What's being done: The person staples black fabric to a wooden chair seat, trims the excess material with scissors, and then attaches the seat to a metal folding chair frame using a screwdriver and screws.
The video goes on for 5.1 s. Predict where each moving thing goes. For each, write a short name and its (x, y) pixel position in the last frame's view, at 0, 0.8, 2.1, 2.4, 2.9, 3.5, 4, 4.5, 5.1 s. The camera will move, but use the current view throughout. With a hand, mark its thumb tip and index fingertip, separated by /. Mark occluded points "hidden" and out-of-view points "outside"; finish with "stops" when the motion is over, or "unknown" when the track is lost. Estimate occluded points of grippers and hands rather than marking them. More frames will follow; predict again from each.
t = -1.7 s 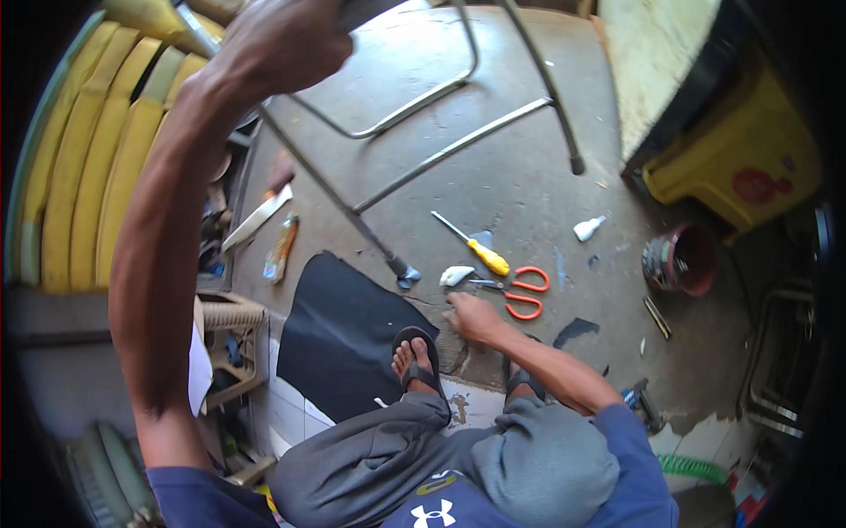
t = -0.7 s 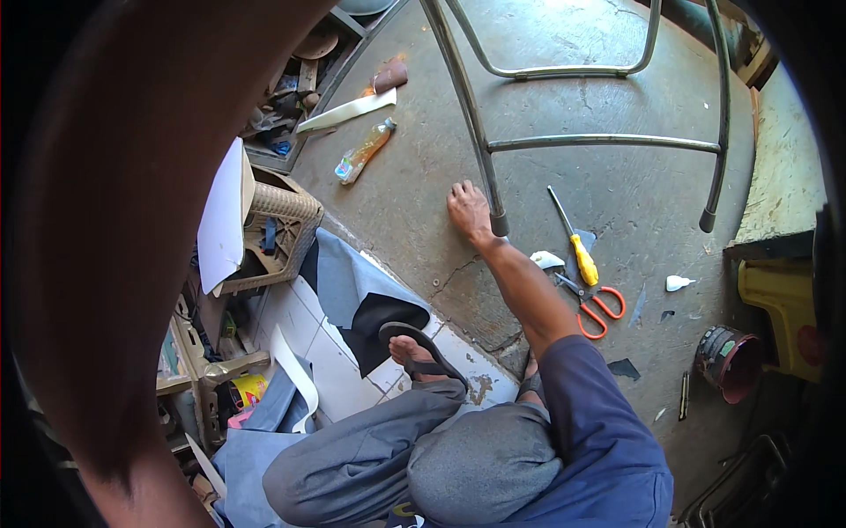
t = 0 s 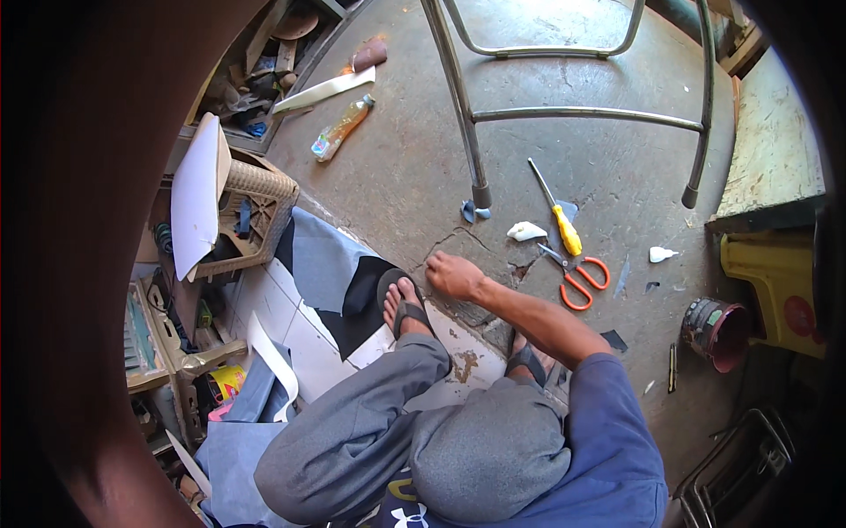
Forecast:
metal folding chair: (568, 53) (577, 46) (610, 36) (599, 13) outside outside (565, 128) (549, 160) (535, 162)
left hand: (499, 280)/(564, 233) (470, 302)/(527, 260) (584, 10)/outside unknown
right hand: (435, 283)/(438, 278) (456, 320)/(454, 315) (430, 287)/(430, 289) (472, 203)/(485, 205) (470, 221)/(480, 219) (563, 354)/(571, 346) (614, 435)/(623, 426) (631, 308)/(630, 301) (669, 308)/(669, 304)

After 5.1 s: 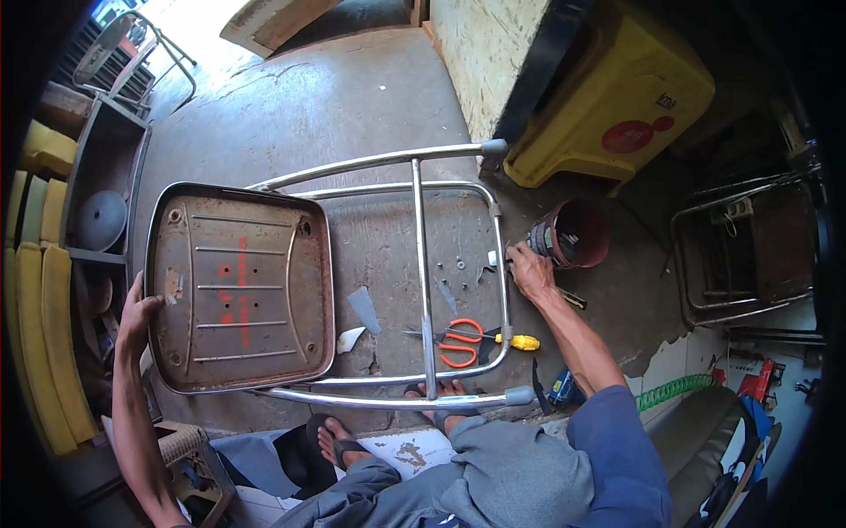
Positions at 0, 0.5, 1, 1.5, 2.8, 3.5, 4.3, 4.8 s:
metal folding chair: (311, 284) (305, 291) (303, 292) (275, 319) (290, 300) stops
small white glue bottle: (497, 259) (562, 283) hidden hidden hidden hidden hidden hidden
left hand: (158, 303)/(161, 268) (155, 300)/(157, 265) (152, 302)/(150, 268) (180, 303)/(176, 272) (205, 285)/(215, 277) (213, 311)/(216, 295) (224, 338)/(229, 326) (223, 331)/(231, 333)
right hand: (515, 263)/(512, 259) (566, 298)/(576, 290) (585, 242)/(588, 240) (411, 224)/(407, 213) (373, 313)/(380, 311) (368, 313)/(379, 323) stops

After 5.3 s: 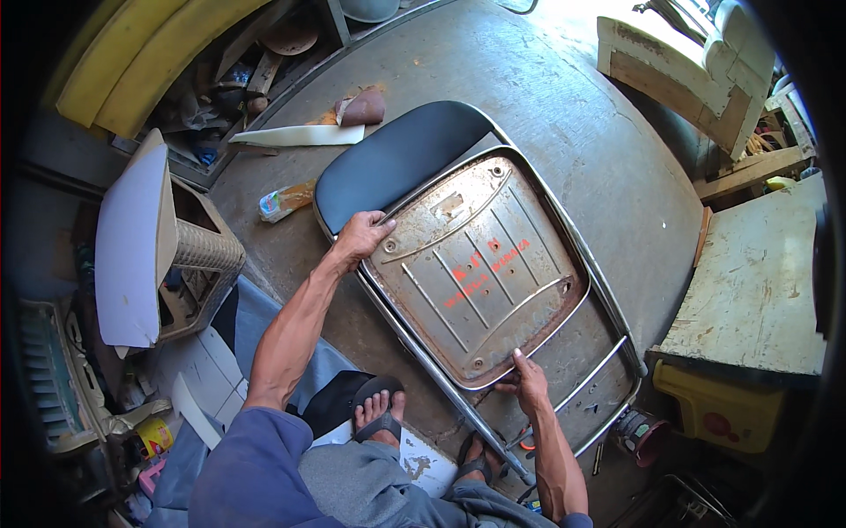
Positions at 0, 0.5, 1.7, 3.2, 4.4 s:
small metal screw: hidden hidden (570, 399) hidden (404, 265)
left hand: (393, 223)/(393, 229) (393, 222)/(397, 227) (364, 207)/(369, 210) (365, 192)/(371, 199) (404, 243)/(402, 247)
right hand: (517, 351)/(505, 359) (518, 350)/(503, 358) (574, 401)/(579, 398) (521, 352)/(496, 347) (404, 275)/(405, 263)

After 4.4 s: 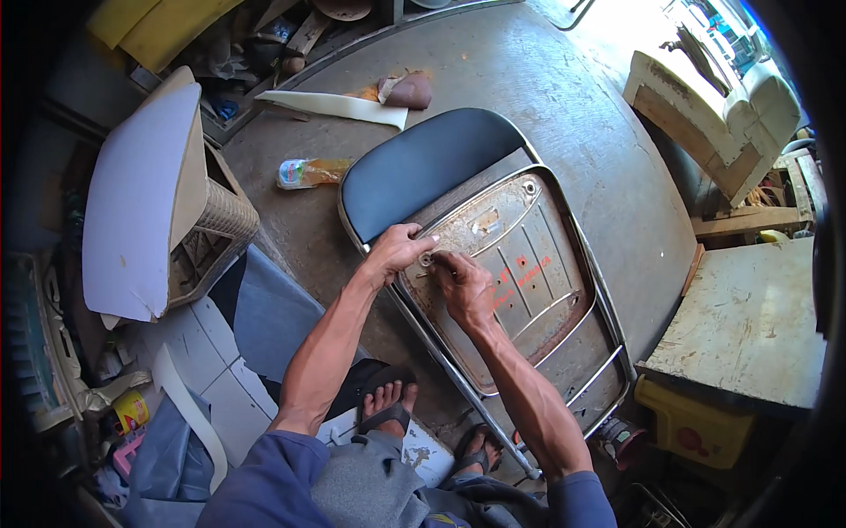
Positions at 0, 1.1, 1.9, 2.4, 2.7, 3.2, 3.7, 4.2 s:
metal folding chair: (500, 277) (494, 275) (509, 277) (510, 284) (515, 298) (498, 298) stops
yellow-handled screwdriver: (551, 465) (551, 465) (551, 465) (551, 465) (551, 465) (551, 465) (541, 488) hidden
small metal screw: (432, 257) (427, 263) (423, 259) (412, 252) (415, 254) (419, 259) stops
left hand: (433, 236)/(428, 239) (428, 220)/(438, 243) (414, 219)/(428, 234) (406, 216)/(422, 227) (414, 259)/(419, 233) (400, 243)/(401, 217) (416, 227)/(420, 230) (428, 235)/(419, 240)
right hand: (434, 269)/(436, 257) (434, 272)/(431, 260) (418, 276)/(422, 266) (406, 254)/(419, 264) (523, 344)/(523, 347) (552, 469)/(567, 465) (572, 494)/(575, 492) (535, 477)/(557, 467)

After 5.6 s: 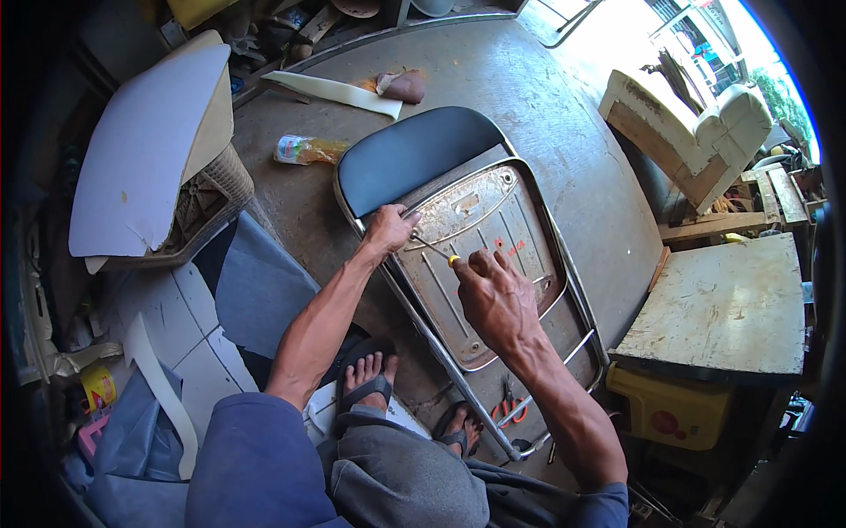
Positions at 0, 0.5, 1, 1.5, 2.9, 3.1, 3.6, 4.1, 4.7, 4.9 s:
yellow-handled screwdriver: (447, 256) (416, 241) (409, 239) (432, 237) (432, 238) (435, 237) (435, 238) (535, 273) (577, 388) (573, 376)
left hand: (418, 215)/(406, 221) (423, 216)/(412, 223) (427, 215)/(418, 218) (428, 214)/(418, 218) (427, 215)/(417, 219) (425, 215)/(417, 216) (421, 213)/(416, 215) (410, 215)/(402, 215) (390, 206)/(382, 205) (388, 199)/(377, 193)
right hand: (467, 282)/(458, 265) (438, 253)/(444, 253) (437, 248)/(440, 246) (451, 234)/(461, 238) (446, 236)/(460, 236) (453, 243)/(465, 238) (445, 237)/(462, 238) (543, 286)/(545, 279) (550, 380)/(551, 381) (550, 370)/(550, 373)

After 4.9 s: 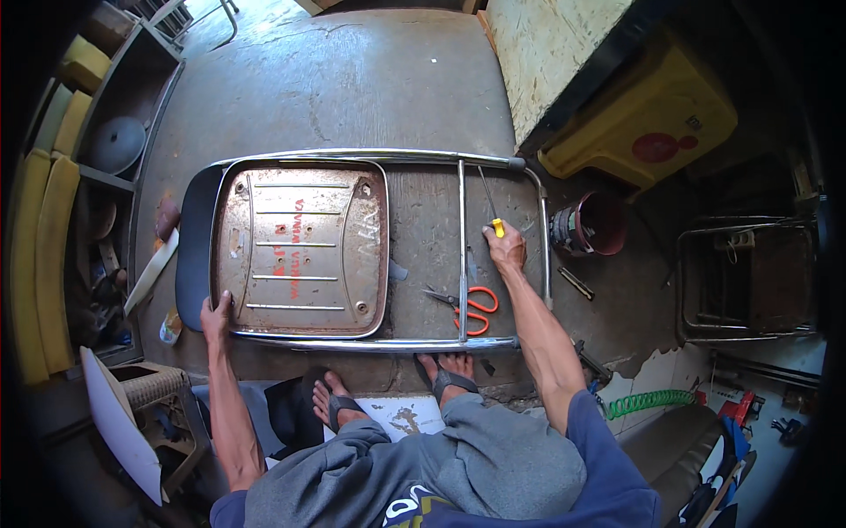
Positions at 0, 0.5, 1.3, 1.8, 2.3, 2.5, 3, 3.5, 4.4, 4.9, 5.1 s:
metal folding chair: (341, 248) (334, 253) (321, 246) stops
yellow-handled screwdriver: (496, 218) (464, 251) (364, 286) (357, 299) (359, 287) (358, 295) (363, 284) (363, 274) (398, 308) stops
left hand: (221, 292)/(217, 295) (340, 343)/(349, 332) (352, 330)/(361, 308) (355, 330)/(366, 309) (359, 328)/(370, 308) unknown
right hand: (486, 228)/(494, 228) (451, 269)/(455, 269) (373, 300)/(377, 289) (371, 303)/(373, 296) (373, 299)/(372, 287) (369, 304)/(367, 290) (370, 299)/(370, 284) (371, 297)/(373, 278) (421, 323)/(406, 301) stops

